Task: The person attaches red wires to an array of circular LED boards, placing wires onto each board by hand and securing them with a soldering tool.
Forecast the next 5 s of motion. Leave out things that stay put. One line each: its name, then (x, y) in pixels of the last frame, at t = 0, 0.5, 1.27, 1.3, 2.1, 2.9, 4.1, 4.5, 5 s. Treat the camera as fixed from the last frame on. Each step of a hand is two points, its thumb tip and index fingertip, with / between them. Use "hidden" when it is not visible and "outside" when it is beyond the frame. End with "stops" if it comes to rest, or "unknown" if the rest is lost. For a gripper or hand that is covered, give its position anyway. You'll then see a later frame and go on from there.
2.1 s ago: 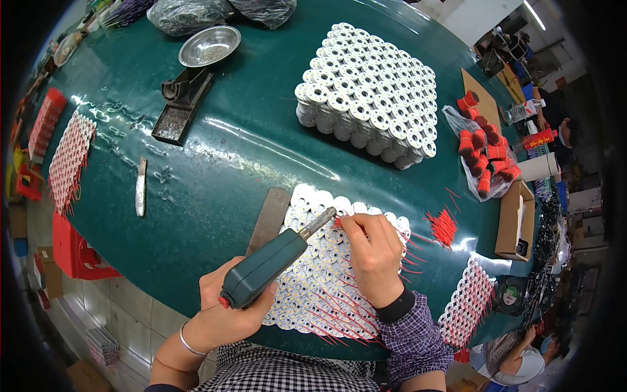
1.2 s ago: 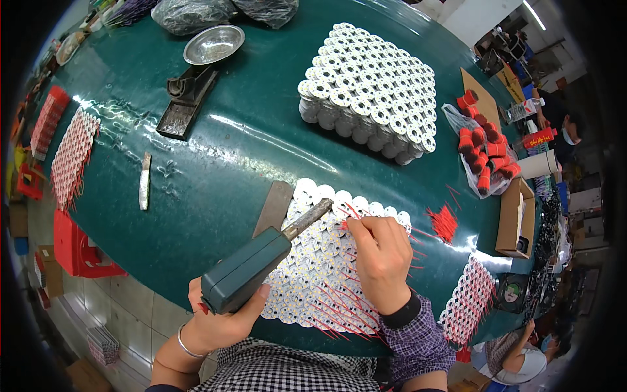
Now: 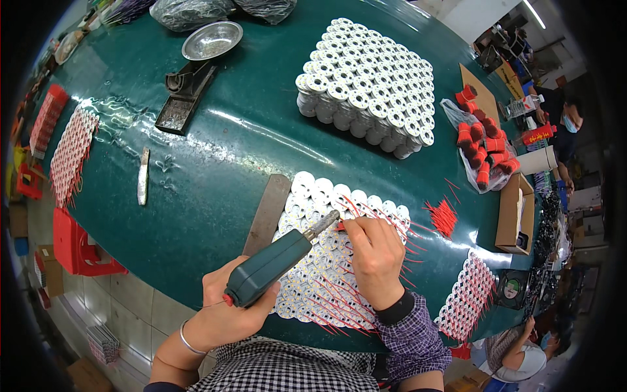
dark green soldering gun: (273, 263) (273, 262) (274, 262) (274, 262) (257, 266) (265, 265) (250, 272) (256, 277) (265, 280)
small bunch of red wires: (341, 225) (342, 223) (342, 222) (341, 223) (365, 233) (336, 231) (340, 234) (340, 243) (335, 241)
left hand: (277, 288)/(272, 273) (277, 289)/(272, 274) (277, 288)/(272, 274) (277, 288)/(272, 275) (266, 289)/(262, 277) (267, 290)/(263, 277) (260, 294)/(256, 279) (264, 299)/(260, 286) (269, 304)/(265, 292)
right hand: (351, 236)/(350, 223) (352, 235)/(352, 220) (351, 235)/(351, 220) (351, 236)/(351, 220) (375, 248)/(374, 232) (351, 238)/(345, 228) (357, 242)/(351, 230) (353, 254)/(350, 241) (350, 251)/(345, 239)

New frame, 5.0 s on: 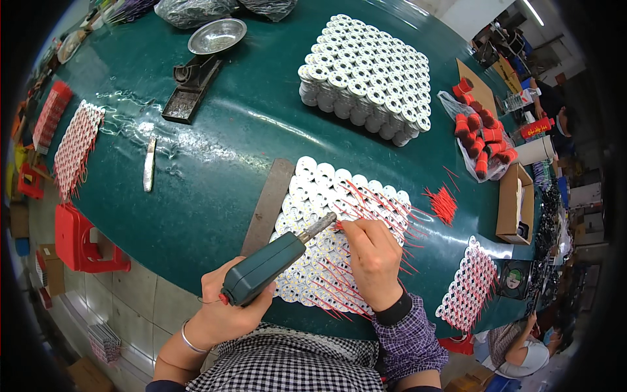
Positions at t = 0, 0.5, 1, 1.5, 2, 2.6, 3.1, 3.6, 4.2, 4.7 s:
dark green soldering gun: (269, 264) (265, 264) (251, 267) (262, 268) (250, 273) (252, 277) (262, 281) (249, 283) stops
small bunch of red wires: (338, 225) (338, 224) (336, 233) (331, 231) (332, 230) (333, 244) (332, 244) (332, 244) (327, 248) (325, 247)
left hand: (273, 287)/(269, 275) (273, 287)/(267, 278) (261, 288)/(256, 274) (265, 291)/(261, 279) (261, 291)/(257, 277) (260, 297)/(255, 284) (267, 301)/(262, 290) (260, 303)/(255, 292) (255, 305)/(251, 291) (255, 305)/(251, 294)
right hand: (353, 236)/(347, 223) (351, 238)/(347, 222) (350, 245)/(346, 231) (346, 239)/(342, 229) (346, 239)/(341, 229) (347, 253)/(342, 245) (347, 254)/(342, 243) (346, 253)/(341, 242) (340, 256)/(337, 248) (340, 256)/(333, 246)

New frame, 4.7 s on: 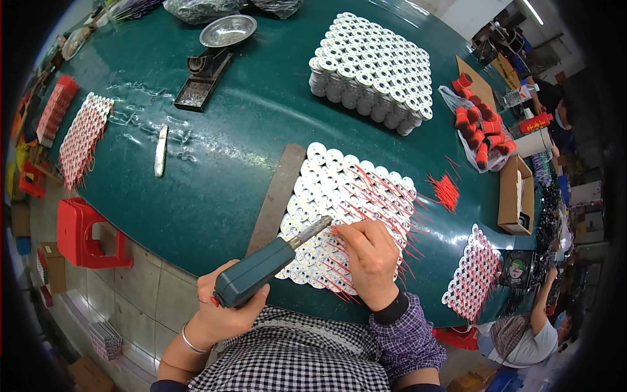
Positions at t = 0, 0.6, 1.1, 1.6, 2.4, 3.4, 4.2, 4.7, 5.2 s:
dark green soldering gun: (261, 268) (265, 267) (251, 268) (239, 233) (278, 192) (233, 183) (266, 201) (273, 200) (271, 199)
small bunch of red wires: (334, 230) (334, 230) (333, 230) (367, 193) (340, 170) (356, 176) (334, 173) (334, 173) hidden
left hand: (265, 288)/(262, 277) (267, 287)/(263, 279) (260, 287)/(256, 273) (255, 258)/(248, 239) (279, 216)/(276, 201) (254, 218)/(245, 196) (269, 227)/(264, 209) stops
right hand: (348, 239)/(342, 228) (348, 238)/(343, 229) (346, 238)/(342, 229) (380, 201)/(376, 195) (350, 173)/(348, 167) (368, 187)/(365, 177) (347, 179)/(343, 170) (347, 182)/(342, 169) unknown

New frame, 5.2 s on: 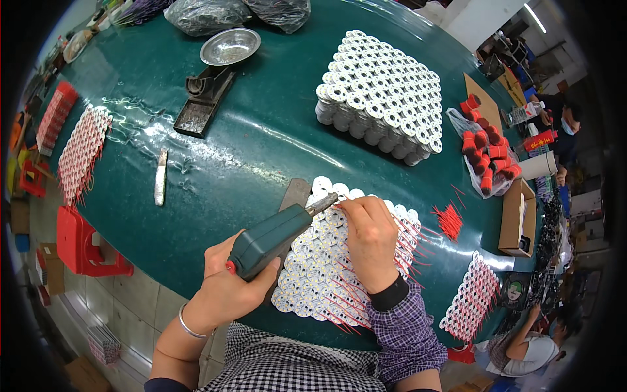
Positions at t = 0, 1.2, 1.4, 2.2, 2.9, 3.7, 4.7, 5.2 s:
dark green soldering gun: (275, 236) (269, 259) (274, 257) (273, 256) (257, 262) (267, 262) (266, 275) (264, 276)
small bunch of red wires: hidden (339, 220) (338, 218) (340, 216) (334, 223) (333, 221) (336, 235) (335, 236)
left hand: (274, 262)/(270, 250) (277, 285)/(271, 273) (279, 281)/(272, 272) (276, 280)/(272, 271) (269, 286)/(263, 273) (269, 285)/(264, 275) (271, 297)/(267, 285) (271, 298)/(265, 286)

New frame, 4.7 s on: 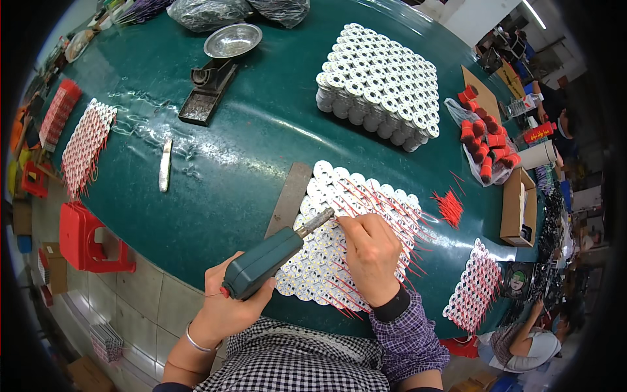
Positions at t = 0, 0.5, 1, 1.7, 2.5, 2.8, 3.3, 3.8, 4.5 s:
dark green soldering gun: (268, 258) (266, 259) (252, 263) (261, 263) (246, 271) (255, 276) (262, 277) (245, 279) (231, 272)
small bunch of red wires: (337, 220) (336, 220) (336, 223) (336, 222) (350, 235) (333, 236) (331, 235) hidden hidden
left hand: (273, 280)/(269, 268) (273, 281)/(267, 269) (264, 287)/(258, 273) (267, 285)/(262, 276) (258, 294)/(252, 284) (263, 297)/(258, 287) (266, 299)/(261, 290) (258, 299)/(254, 287) (250, 294)/(240, 279)
right hand: (349, 231)/(344, 220) (348, 230)/(344, 221) (344, 234)/(341, 227) (343, 231)/(342, 226) (362, 246)/(360, 239) (340, 242)/(340, 239) (338, 240)/(339, 237) (343, 241)/(341, 237) (378, 183)/(384, 186)

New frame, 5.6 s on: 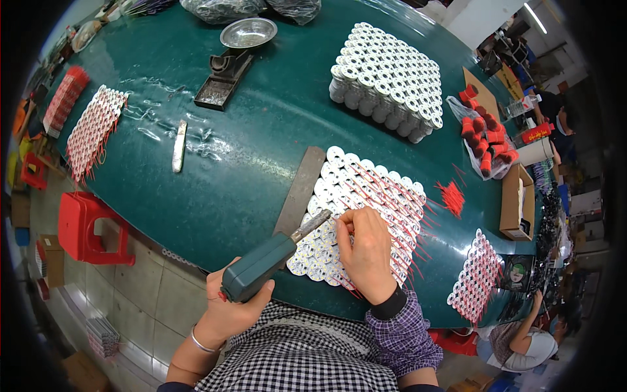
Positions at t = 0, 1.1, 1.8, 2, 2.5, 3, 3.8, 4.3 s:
dark green soldering gun: (264, 263) (224, 278) (181, 227) (185, 201) (230, 245) (241, 230) (244, 236) (234, 247)
left hand: (271, 283)/(267, 274) (250, 299)/(229, 272) (209, 254)/(188, 226) (215, 231)/(187, 197) (263, 281)/(238, 245) (268, 264)/(248, 232) (271, 267)/(256, 240) (264, 273)/(245, 241)
right hand: (340, 225)/(345, 224) (312, 264)/(323, 223) (462, 194)/(464, 179) (453, 184)/(451, 168) (448, 188)/(443, 181) (447, 192)/(446, 193) (448, 191)/(449, 192) (441, 186)/(440, 188)

